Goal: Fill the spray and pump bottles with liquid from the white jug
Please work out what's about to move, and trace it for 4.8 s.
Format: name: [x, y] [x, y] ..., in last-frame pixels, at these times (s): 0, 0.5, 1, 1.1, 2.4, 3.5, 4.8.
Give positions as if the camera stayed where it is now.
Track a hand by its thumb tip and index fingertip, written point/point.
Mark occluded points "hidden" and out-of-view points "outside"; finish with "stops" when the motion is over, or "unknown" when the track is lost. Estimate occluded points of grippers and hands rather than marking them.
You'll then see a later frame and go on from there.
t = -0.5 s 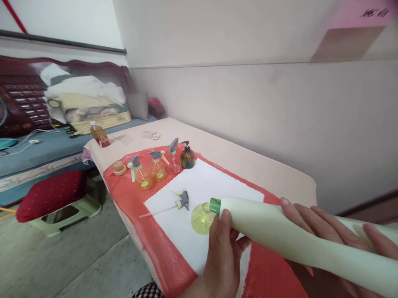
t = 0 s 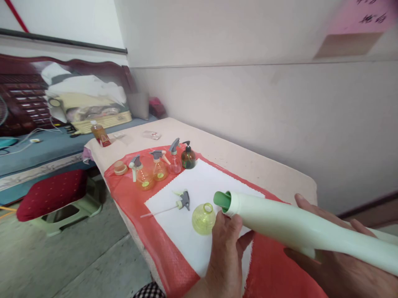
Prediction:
white jug with green spout: [305, 232] [275, 198] [237, 175] stops
yellow ribbed spray bottle: [203, 219] [203, 219] [203, 219] [203, 219] [203, 219] [217, 226] [227, 235]
grey trigger spray head with tube: [184, 200] [184, 200] [184, 200] [182, 198] [148, 167] [210, 197] [195, 181]
left hand: [236, 212]/[239, 202] [204, 192]/[208, 192] [192, 186]/[195, 187] [188, 184]/[190, 185] [160, 171]/[157, 170] [216, 209]/[215, 199] [204, 188]/[208, 191]

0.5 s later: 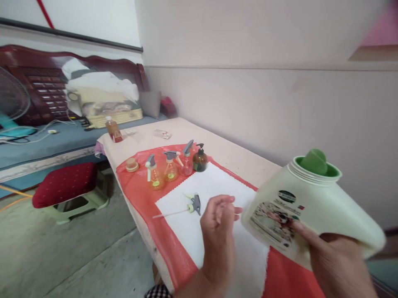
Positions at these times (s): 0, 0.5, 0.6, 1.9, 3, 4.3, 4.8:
white jug with green spout: [305, 214] [255, 182] [256, 184] [260, 186] stops
yellow ribbed spray bottle: [222, 226] [222, 226] [222, 226] [222, 226] [235, 236] [254, 249] [259, 247]
grey trigger spray head with tube: [195, 204] [195, 204] [193, 201] [168, 167] [229, 204] [218, 187] [218, 188]
left hand: [230, 200]/[233, 200] [213, 192]/[215, 193] [208, 189]/[210, 190] [183, 174]/[179, 173] [236, 218]/[233, 207] [226, 195]/[228, 199] [227, 196]/[227, 197]
right hand: [295, 218]/[306, 202] [248, 189]/[259, 181] [249, 201]/[260, 191] [234, 253]/[239, 227] [229, 247]/[237, 221] [266, 253]/[241, 232] [270, 252]/[249, 233]

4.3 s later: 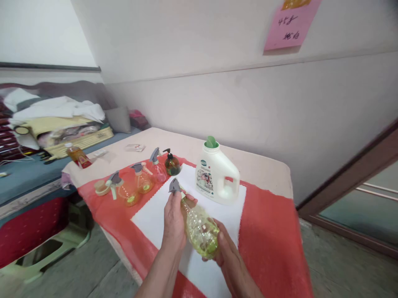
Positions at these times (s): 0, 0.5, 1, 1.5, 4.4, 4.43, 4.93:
yellow ribbed spray bottle: [201, 231] [204, 227] [206, 226] [207, 230] [260, 184] stops
grey trigger spray head with tube: [175, 187] [176, 188] [176, 189] [177, 189] [269, 165] stops
left hand: [179, 192]/[185, 195] [181, 192]/[186, 194] [182, 193]/[187, 194] [185, 194]/[188, 195] [204, 205]/[210, 205] [200, 203]/[205, 201] [120, 191]/[120, 189]
right hand: [218, 231]/[205, 220] [218, 229]/[210, 219] [216, 240]/[214, 215] [224, 223]/[207, 220] [224, 220]/[226, 215] [223, 221]/[225, 216] unknown

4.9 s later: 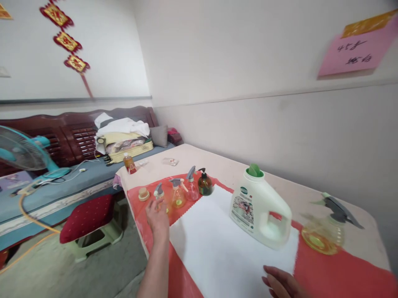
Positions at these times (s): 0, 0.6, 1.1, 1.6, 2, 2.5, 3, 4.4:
yellow ribbed spray bottle: [164, 205] [207, 231] [246, 274] [244, 291] [246, 284] [247, 278] outside [232, 264]
grey trigger spray head with tube: [159, 191] [201, 198] [247, 219] [220, 217] [218, 218] [217, 219] [223, 219] [197, 204]
left hand: [163, 202]/[162, 199] [191, 208]/[190, 206] [223, 227]/[223, 214] [237, 227]/[239, 234] [235, 227]/[235, 231] [232, 224]/[232, 229] [237, 226]/[238, 233] [208, 207]/[207, 212]

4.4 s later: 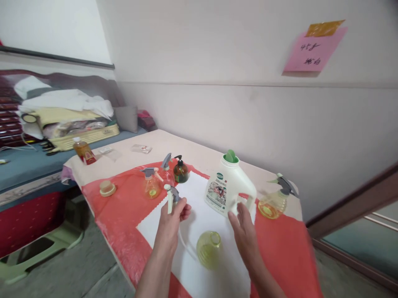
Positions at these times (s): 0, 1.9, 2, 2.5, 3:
white jug with green spout: [229, 187] hidden hidden [329, 254] [315, 257]
yellow ribbed spray bottle: [210, 249] [212, 234] [213, 232] [211, 239] [211, 239]
grey trigger spray head with tube: [173, 195] [187, 208] stops
left hand: [185, 197]/[184, 202] [219, 237]/[216, 221] [223, 237]/[214, 213] [252, 244]/[248, 244] [239, 232]/[245, 227]

